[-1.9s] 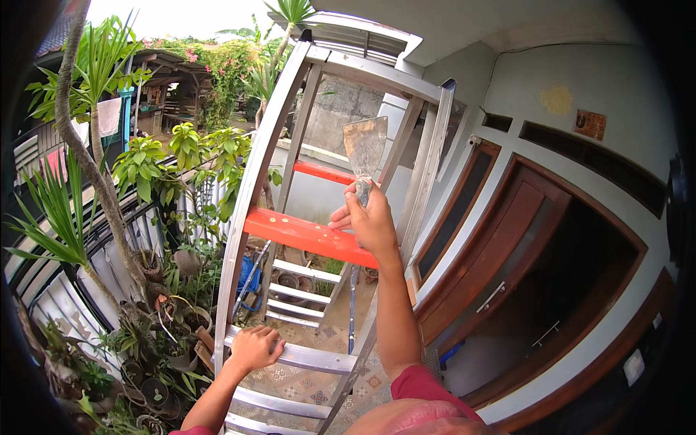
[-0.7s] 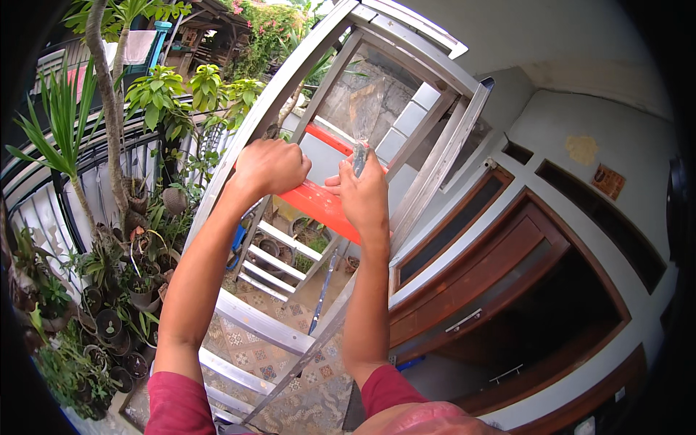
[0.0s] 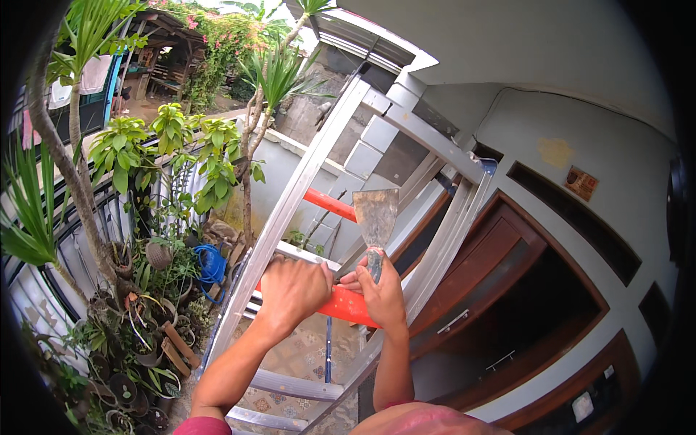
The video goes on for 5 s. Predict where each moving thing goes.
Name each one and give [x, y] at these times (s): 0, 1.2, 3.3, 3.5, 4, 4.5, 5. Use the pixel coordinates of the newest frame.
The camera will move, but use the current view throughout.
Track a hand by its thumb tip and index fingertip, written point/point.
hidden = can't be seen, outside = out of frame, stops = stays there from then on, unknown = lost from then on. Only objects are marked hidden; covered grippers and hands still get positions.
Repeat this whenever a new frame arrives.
metal paint scraper with a dark handle: [376, 237] [351, 251] [419, 305] [483, 235] [566, 87] [561, 56] [555, 36]
left hand: [324, 268]/[306, 287] [309, 273]/[291, 290] [303, 314]/[288, 321] [305, 310]/[291, 317] [302, 312]/[290, 315] [329, 298]/[321, 298] [536, 12]/[522, 25]
right hand: [359, 267]/[359, 263] [341, 276]/[340, 270] [435, 305]/[417, 297] [517, 243]/[484, 234] [579, 104]/[573, 93] [573, 76]/[568, 60] [565, 49]/[559, 43]

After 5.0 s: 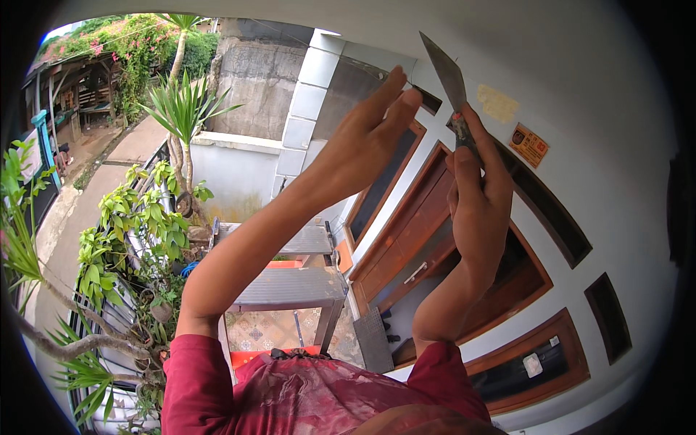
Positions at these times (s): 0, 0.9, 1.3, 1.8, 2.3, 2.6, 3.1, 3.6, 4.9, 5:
metal paint scraper with a dark handle: [458, 109] [460, 69] [464, 72] [466, 75] [464, 80] [460, 82] [470, 84] [437, 66] [407, 51] [417, 59]
left hand: [412, 96]/[400, 82] [449, 51]/[437, 31] [454, 55]/[432, 38] [452, 50]/[434, 39] [453, 49]/[442, 47] [449, 44]/[443, 49] [461, 58]/[443, 54] [434, 45]/[422, 50] [400, 33]/[397, 42] [401, 35]/[397, 45]
right hand: [465, 151]/[466, 116] [474, 117]/[470, 88] [481, 114]/[472, 90] [483, 111]/[471, 88] [484, 108]/[471, 88] [483, 104]/[471, 83] [485, 117]/[485, 96] [453, 97]/[456, 79] [417, 67]/[416, 57] [416, 68]/[416, 59]

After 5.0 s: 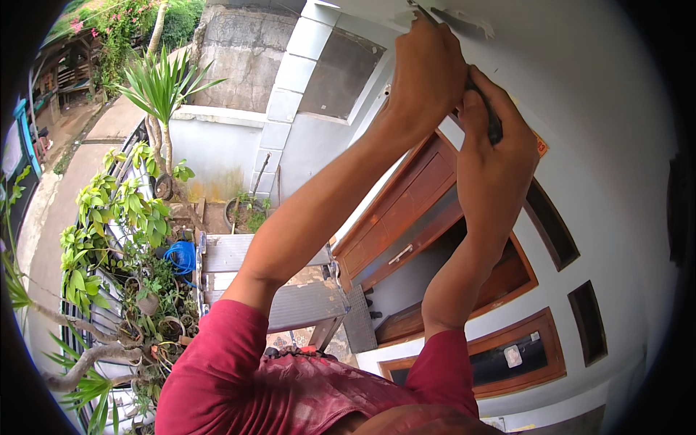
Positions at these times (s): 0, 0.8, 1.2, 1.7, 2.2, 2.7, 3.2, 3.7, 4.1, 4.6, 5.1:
metal paint scraper with a dark handle: [459, 65] [381, 13] [423, 71] [489, 93] [472, 64] [426, 45] [457, 84] [469, 64] [438, 37] [446, 43] [407, 72]
left hand: [439, 28]/[428, 36] [376, 1]/[374, 15] [412, 56]/[404, 65] [497, 93]/[479, 66] [464, 39]/[430, 27] [415, 20]/[409, 22] [460, 76]/[419, 30] [459, 34]/[446, 37] [425, 11]/[410, 18] [414, 6]/[407, 11] [409, 65]/[401, 53]
right hand: [466, 84]/[463, 69] [392, 40]/[392, 31] [430, 97]/[424, 81] [511, 157]/[512, 125] [495, 102]/[488, 77] [435, 62]/[428, 46] [482, 136]/[479, 110] [499, 101]/[487, 73] [464, 69]/[453, 48] [461, 60]/[450, 46] [435, 115]/[429, 91]

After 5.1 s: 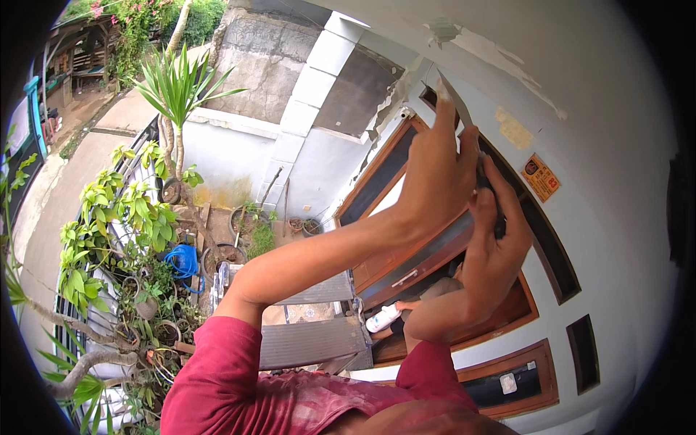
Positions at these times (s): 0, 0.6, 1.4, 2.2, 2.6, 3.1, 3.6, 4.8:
metal paint scraper with a dark handle: [471, 136] [489, 112] [491, 100] [486, 96] [489, 106] [482, 99] [477, 98] [442, 62]
left hand: [473, 128]/[464, 112] [489, 101]/[477, 81] [489, 93]/[472, 62] [488, 80]/[484, 70] [475, 73]/[473, 72] [483, 91]/[459, 51] [484, 86]/[463, 57] [432, 38]/[429, 46]
right hand: [494, 187]/[489, 159] [506, 166]/[505, 137] [502, 162]/[502, 134] [502, 158]/[503, 131] [490, 152]/[494, 126] [490, 162]/[493, 135] [496, 157]/[494, 131] [448, 96]/[447, 79]

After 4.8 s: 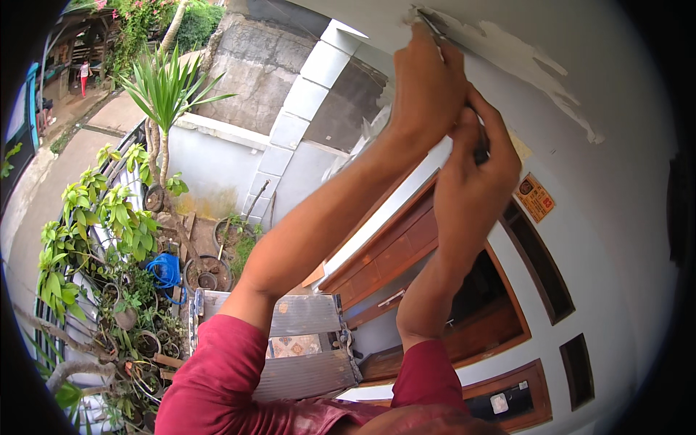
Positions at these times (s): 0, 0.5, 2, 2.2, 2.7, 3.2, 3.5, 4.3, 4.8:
metal paint scraper with a dark handle: [455, 67] [407, 41] [486, 99] [467, 83] [440, 68] [487, 99] [494, 89] [396, 43] [527, 124]
left hand: [443, 40]/[438, 49] [399, 19]/[393, 24] [478, 72]/[465, 76] [460, 60]/[447, 60] [433, 45]/[419, 43] [494, 84]/[452, 43] [487, 61]/[476, 67] [386, 21]/[378, 30] [534, 106]/[516, 95]
right hand: [462, 108]/[461, 88] [417, 65]/[413, 52] [496, 146]/[494, 121] [485, 136]/[483, 115] [451, 93]/[449, 75] [510, 175]/[509, 139] [523, 151]/[513, 123] [405, 73]/[401, 57] [551, 207]/[540, 174]

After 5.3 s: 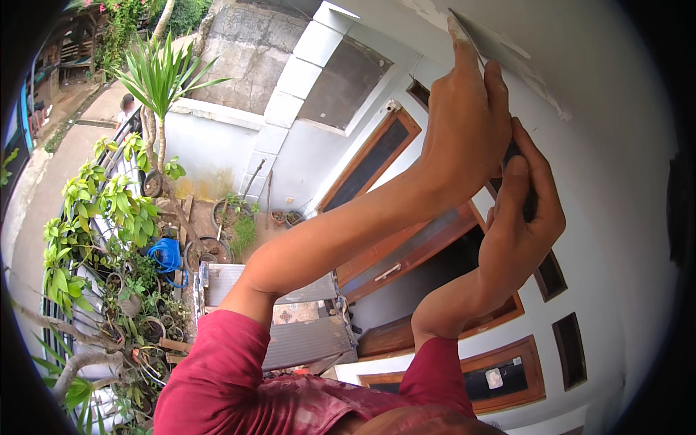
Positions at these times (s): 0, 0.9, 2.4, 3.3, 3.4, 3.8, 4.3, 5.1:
metal paint scraper with a dark handle: [492, 89] [483, 84] [485, 86] [477, 82] [485, 83] [483, 86] [484, 93] [435, 45]
left hand: [496, 66]/[488, 75] [487, 79]/[442, 26] [480, 76]/[448, 37] [476, 61]/[458, 62] [486, 68]/[469, 67] [481, 73]/[462, 69] [488, 73]/[471, 69] [428, 22]/[414, 26]
right hand: [519, 154]/[511, 126] [509, 156]/[502, 130] [496, 152]/[490, 129] [487, 144]/[483, 121] [499, 150]/[492, 126] [501, 159]/[493, 134] [491, 151]/[487, 122] [453, 94]/[444, 73]

